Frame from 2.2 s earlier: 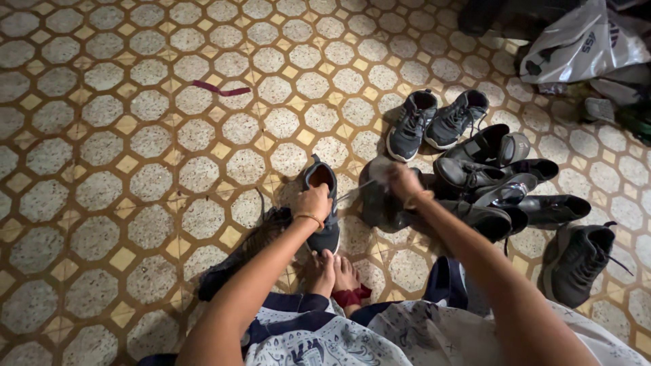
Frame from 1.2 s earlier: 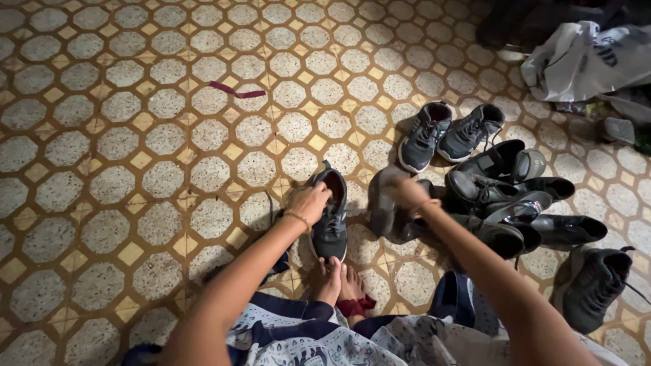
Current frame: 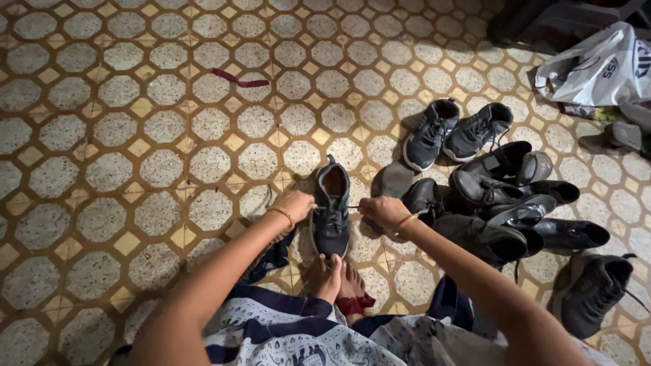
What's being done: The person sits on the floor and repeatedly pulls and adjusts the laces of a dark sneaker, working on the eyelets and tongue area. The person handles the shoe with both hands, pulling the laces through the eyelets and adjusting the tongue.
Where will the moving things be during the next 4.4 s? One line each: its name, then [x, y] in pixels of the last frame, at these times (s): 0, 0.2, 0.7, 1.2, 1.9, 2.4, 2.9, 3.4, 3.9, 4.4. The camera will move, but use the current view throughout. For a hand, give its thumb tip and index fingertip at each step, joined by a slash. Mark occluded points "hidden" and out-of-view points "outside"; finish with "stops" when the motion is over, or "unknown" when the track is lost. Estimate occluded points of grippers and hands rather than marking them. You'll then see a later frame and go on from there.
left hand: [315, 204]/[309, 205] [316, 199]/[313, 198] [316, 196]/[327, 192] [315, 195]/[324, 195] [318, 197]/[324, 192] [321, 203]/[316, 199] [317, 205]/[312, 204] [229, 168]/[225, 167] [323, 208]/[317, 205] [304, 204]/[301, 202]
right hand: [364, 210]/[363, 207] [356, 202]/[352, 197] [340, 196]/[334, 193] [339, 202]/[333, 203] [336, 200]/[333, 202] [332, 202]/[329, 201] [327, 200]/[331, 199] stops

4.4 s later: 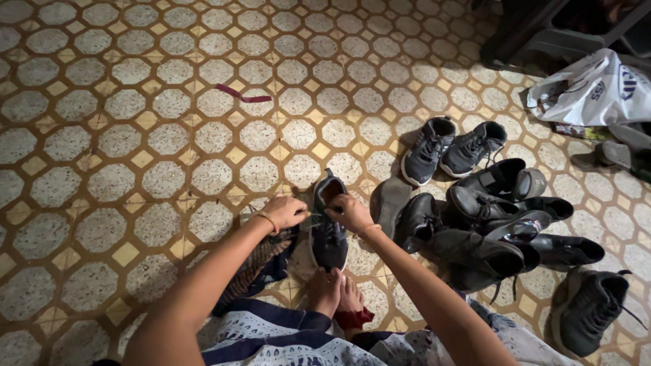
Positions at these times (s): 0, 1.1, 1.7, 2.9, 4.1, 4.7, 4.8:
left hand: [306, 215]/[303, 213] [332, 212]/[328, 204] [333, 201]/[332, 201] [338, 208]/[337, 209] [331, 207]/[339, 207] [345, 208]/[340, 207] [348, 207]/[344, 207]
right hand: [329, 212]/[333, 207] [348, 212]/[345, 205] [338, 206]/[332, 200] [350, 212]/[348, 205] [350, 209]/[352, 206] [353, 213]/[355, 212] [362, 212]/[363, 212]

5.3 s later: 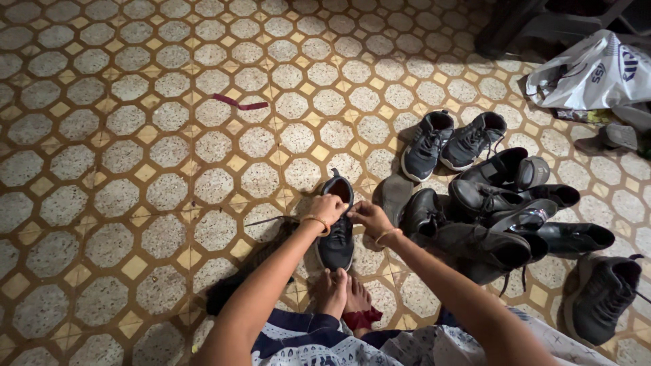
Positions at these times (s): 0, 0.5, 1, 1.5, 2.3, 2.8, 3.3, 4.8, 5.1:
dark sneaker with red insole: [336, 223] [335, 225] [337, 223] [336, 225] [335, 212] [345, 216] stops
left hand: [346, 204]/[338, 206] [338, 202]/[337, 203] [331, 207]/[318, 204] [349, 208]/[345, 202] [382, 201]/[379, 202] [366, 175]/[371, 182] [352, 181]/[352, 177] [351, 183]/[356, 182] [343, 183]/[339, 181]
right hand: [348, 215]/[350, 212] [395, 196]/[395, 196] [416, 161]/[417, 170] [384, 150]/[384, 163] [345, 208]/[338, 193] [353, 208]/[348, 192] [369, 171]/[363, 172] [355, 192]/[350, 187] [362, 184]/[359, 181]

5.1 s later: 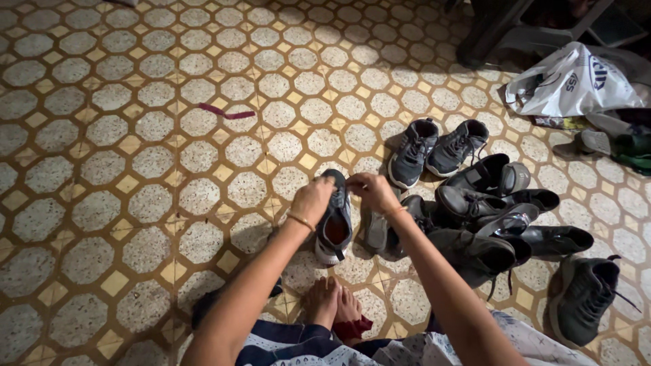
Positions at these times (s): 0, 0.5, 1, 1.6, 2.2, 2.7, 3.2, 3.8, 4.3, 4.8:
left hand: [332, 187]/[328, 185] [282, 203]/[281, 203] [330, 203]/[324, 197] [343, 196]/[334, 198] [343, 205]/[343, 199] [343, 203]/[345, 200] [341, 196]/[339, 195] [342, 202]/[341, 195] [336, 200]/[335, 197] [337, 196]/[334, 207]
right hand: [350, 188]/[348, 184] [379, 208]/[380, 206] [347, 204]/[348, 200] [352, 205]/[354, 203] [351, 197]/[347, 189] [349, 194]/[347, 187] [348, 199]/[345, 190] [347, 194]/[346, 196] [345, 198]/[347, 195] [341, 214]/[345, 208]

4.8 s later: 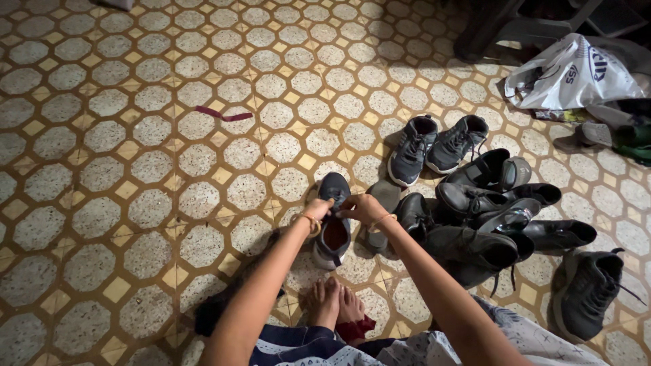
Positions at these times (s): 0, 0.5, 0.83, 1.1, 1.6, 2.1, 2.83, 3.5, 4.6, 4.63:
left hand: [336, 199]/[333, 210] [337, 201]/[336, 203] [309, 200]/[306, 200] [332, 222]/[325, 212] [337, 195]/[334, 202] [339, 204]/[340, 200] [342, 212]/[334, 194] [335, 209]/[332, 199] [334, 208]/[327, 209] [334, 207]/[329, 209]
right hand: [340, 216]/[344, 210] [343, 214]/[343, 199] [365, 214]/[363, 208] [347, 213]/[348, 206] [348, 208]/[347, 204] [345, 204]/[345, 198] [340, 204]/[338, 198] [342, 200]/[344, 196] [336, 214]/[340, 197] [335, 214]/[340, 199]

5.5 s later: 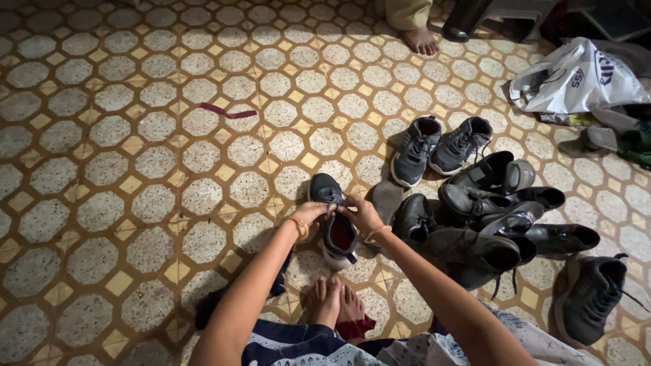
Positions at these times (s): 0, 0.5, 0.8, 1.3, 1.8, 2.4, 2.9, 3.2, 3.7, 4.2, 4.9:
left hand: [331, 208]/[332, 213] [325, 205]/[322, 209] [332, 202]/[328, 206] [337, 196]/[329, 200] [337, 207]/[333, 199] [335, 208]/[329, 207] [337, 197]/[333, 202] [335, 195]/[335, 199] [337, 210]/[337, 206] [338, 209]/[336, 202] [338, 209]/[331, 205]
right hand: [340, 209]/[344, 207] [347, 210]/[347, 209] [339, 217]/[348, 209] [337, 218]/[338, 215] [351, 191]/[349, 187] [343, 208]/[343, 203] [344, 206]/[344, 201] [344, 203]/[343, 200] [344, 203]/[342, 198] [341, 204]/[341, 198] [342, 209]/[341, 202]

